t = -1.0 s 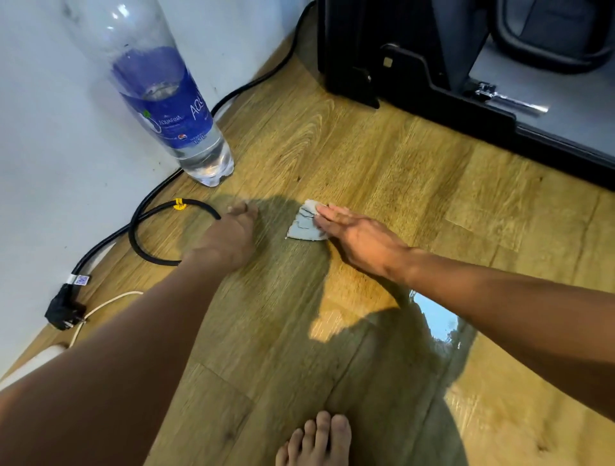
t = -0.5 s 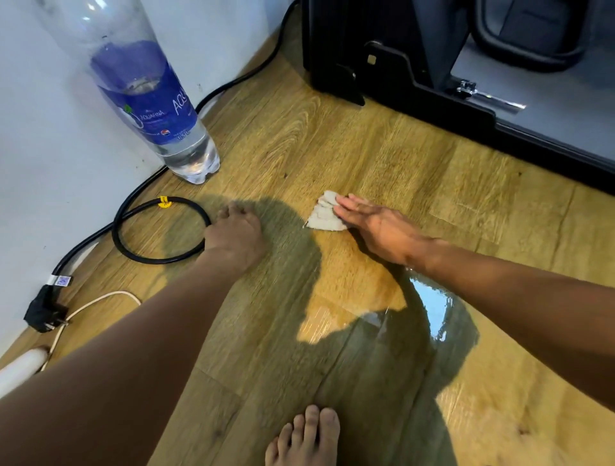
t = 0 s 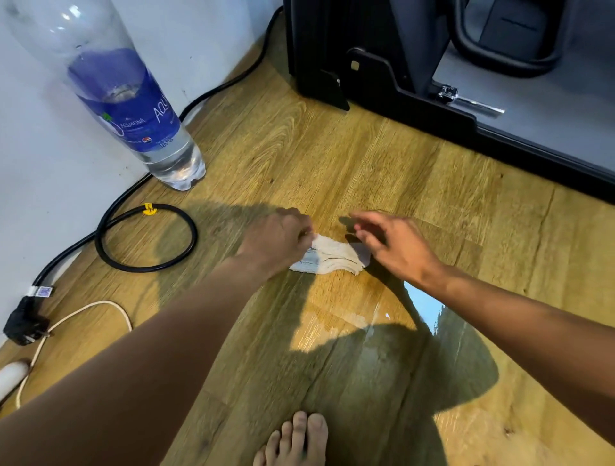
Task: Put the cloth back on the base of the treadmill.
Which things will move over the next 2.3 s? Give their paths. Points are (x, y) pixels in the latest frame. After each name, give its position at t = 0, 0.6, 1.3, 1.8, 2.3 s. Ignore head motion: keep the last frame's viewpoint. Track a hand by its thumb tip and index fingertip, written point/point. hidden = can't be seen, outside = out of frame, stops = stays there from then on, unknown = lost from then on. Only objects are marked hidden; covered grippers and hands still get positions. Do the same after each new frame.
small white cloth: (330, 256) (333, 256) (331, 255) (465, 151) (551, 127)
left hand: (313, 232)/(309, 226) (319, 249)/(319, 233) (323, 247)/(317, 236) (452, 133)/(453, 124) (534, 118)/(544, 93)
right hand: (358, 234)/(349, 212) (357, 244)/(355, 244) (360, 243)/(363, 242) (513, 122)/(511, 129) (575, 121)/(596, 114)

